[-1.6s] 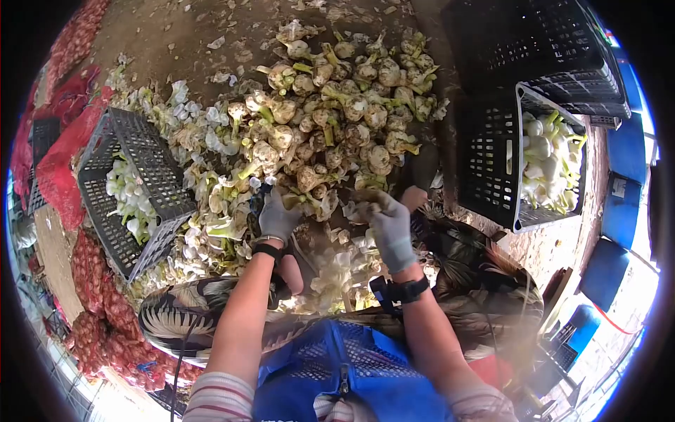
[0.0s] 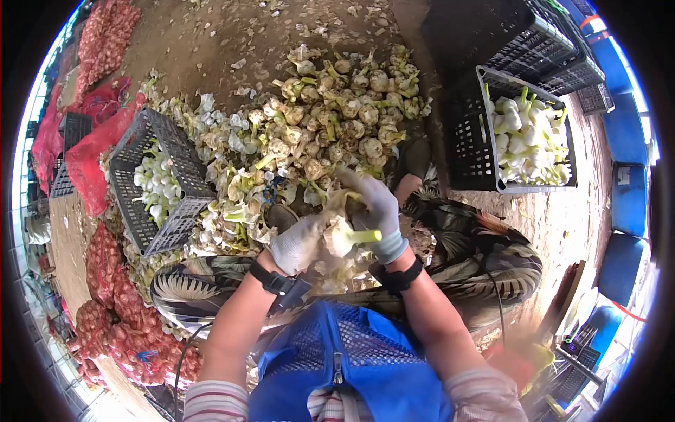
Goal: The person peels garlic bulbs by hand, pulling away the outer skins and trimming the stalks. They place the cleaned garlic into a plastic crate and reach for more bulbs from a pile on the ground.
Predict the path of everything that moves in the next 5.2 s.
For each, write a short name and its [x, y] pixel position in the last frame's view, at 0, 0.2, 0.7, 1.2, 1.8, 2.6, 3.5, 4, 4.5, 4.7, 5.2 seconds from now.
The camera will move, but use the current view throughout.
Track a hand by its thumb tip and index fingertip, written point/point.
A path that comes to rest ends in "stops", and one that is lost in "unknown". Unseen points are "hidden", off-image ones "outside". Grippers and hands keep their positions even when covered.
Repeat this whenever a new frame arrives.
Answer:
garlic bulb with green stalk: [339, 236] [322, 211] [346, 185] [333, 200] [345, 195] [338, 207] [368, 177] [469, 145] hidden hidden hidden
left hand: [349, 249]/[352, 222] [311, 205]/[331, 186] [293, 207]/[296, 214] [310, 206]/[314, 187] [321, 239]/[320, 236] [325, 208]/[325, 217] [309, 205]/[312, 198] [328, 223]/[324, 218] [299, 197]/[300, 203] [286, 184]/[285, 181] [289, 199]/[279, 173]
right hand: [354, 206]/[343, 181] [348, 210]/[345, 181] [362, 185]/[361, 173] [353, 202]/[349, 184] [362, 191]/[357, 177] [348, 204]/[342, 187] [394, 169]/[370, 165] [485, 171]/[450, 145] [308, 173]/[318, 157] [309, 173]/[314, 157] [316, 179]/[314, 172]

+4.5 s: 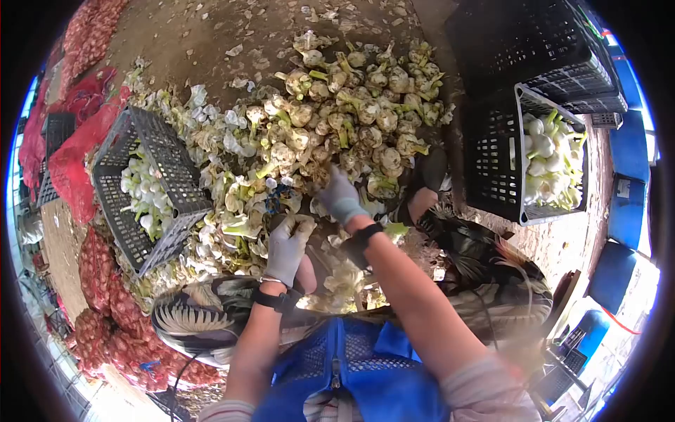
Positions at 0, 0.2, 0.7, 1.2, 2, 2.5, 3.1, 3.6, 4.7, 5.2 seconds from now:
large garlic bulb with thick stalk: hidden hidden [298, 218] [335, 262] [337, 276] [326, 274] [361, 273] [393, 237] [400, 231] [386, 244]
left hand: [311, 222]/[312, 225] [297, 207]/[294, 199] [307, 239]/[293, 204] [349, 279]/[332, 233] [310, 246]/[357, 253] [294, 266]/[335, 243] [367, 286]/[346, 243] [371, 323]/[364, 306] [362, 313]/[347, 293] [353, 274]/[348, 268]
right hand: [317, 186]/[329, 167] [318, 186]/[323, 166] [334, 208]/[331, 197] [358, 251]/[348, 239] [359, 279]/[356, 258] [361, 278]/[347, 267] [396, 274]/[378, 243] [414, 224]/[396, 222] [417, 221]/[401, 216] [405, 235]/[382, 226]

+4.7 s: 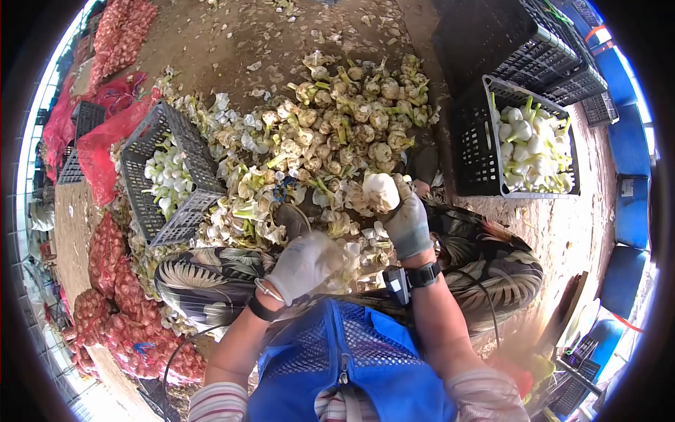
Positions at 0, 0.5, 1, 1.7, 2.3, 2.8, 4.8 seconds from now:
large garlic bulb with thick stalk: [381, 192] [367, 200] [359, 198] [342, 206] [361, 213] hidden hidden
left hand: [345, 261]/[334, 248] [337, 219]/[334, 219] [369, 257]/[370, 240] [331, 222]/[330, 222] [333, 226]/[336, 224] [290, 197]/[297, 211] [299, 213]/[291, 194]
right hand: [395, 182]/[382, 180] [383, 190]/[364, 184] [377, 186]/[370, 186] [360, 191]/[355, 192] [374, 191]/[365, 188] [370, 157]/[362, 166] [368, 195]/[372, 179]

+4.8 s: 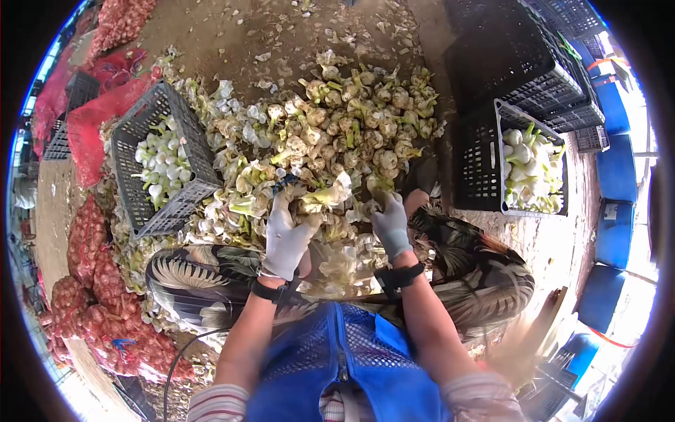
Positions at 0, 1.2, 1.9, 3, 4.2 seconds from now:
small garlic bulb with long stalk: hidden [333, 216] [331, 224] [355, 205] [342, 209]
left hand: [316, 215]/[309, 195] [338, 231]/[333, 210] [314, 209]/[335, 214] [331, 223]/[330, 220] [347, 221]/[341, 193]
right hand: [376, 201]/[380, 186] [350, 206]/[348, 211] [353, 218]/[346, 203] [377, 203]/[372, 191] [357, 208]/[351, 199]

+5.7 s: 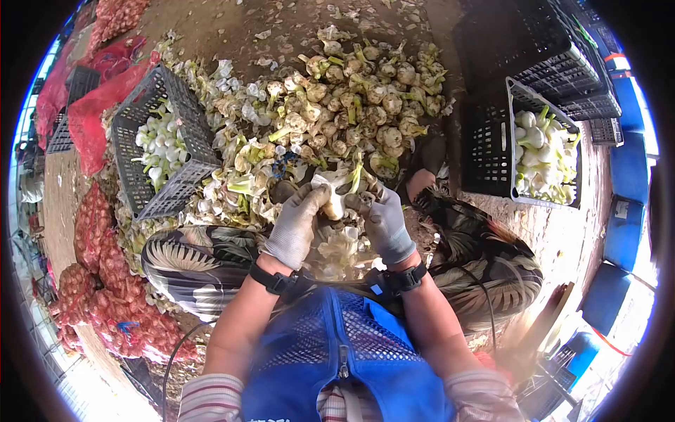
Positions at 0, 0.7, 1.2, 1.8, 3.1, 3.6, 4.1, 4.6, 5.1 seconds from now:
small garlic bulb with long stalk: [333, 205] [361, 190] [364, 190] [362, 189] [198, 153] hidden hidden hidden hidden
left hand: [323, 191]/[331, 188] [289, 206]/[294, 209] [311, 194]/[307, 199] [310, 197]/[321, 194] [283, 197]/[285, 205] [247, 168]/[255, 182] [264, 166]/[272, 175] [272, 175]/[269, 164] [284, 195]/[280, 166]
right hand: [350, 198]/[344, 189] [379, 185]/[365, 178] [371, 194]/[361, 183] [377, 186]/[357, 178] [227, 145]/[222, 133] [351, 169]/[352, 168] [339, 213]/[343, 212] [311, 159]/[308, 154] [306, 172]/[296, 160]

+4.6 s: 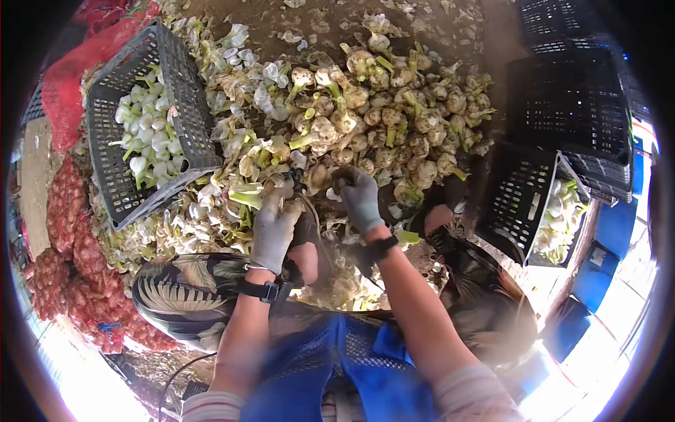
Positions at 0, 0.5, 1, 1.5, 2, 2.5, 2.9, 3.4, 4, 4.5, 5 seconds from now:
small garlic bulb with thin stalk: hidden [321, 241] [347, 267] [352, 277] [353, 270] [364, 294] [370, 279] [381, 263] [369, 272] [369, 273] [369, 289]
left hand: [297, 205]/[292, 187] [323, 253]/[324, 219] [368, 293]/[358, 256] [354, 280]/[360, 271] [357, 270]/[361, 260] [359, 282]/[374, 282] [350, 277]/[354, 274] [347, 280]/[343, 255] [356, 279]/[350, 269] [353, 279]/[346, 275] [354, 291]/[355, 281]
right hand: [338, 183]/[335, 175] [356, 231]/[347, 217] [366, 252]/[360, 241] [376, 274]/[371, 258] [372, 271]/[367, 255] [384, 273]/[391, 242] [392, 266]/[387, 258] [401, 268]/[401, 258] [382, 284]/[386, 276] [382, 284]/[386, 278] [388, 284]/[386, 276]

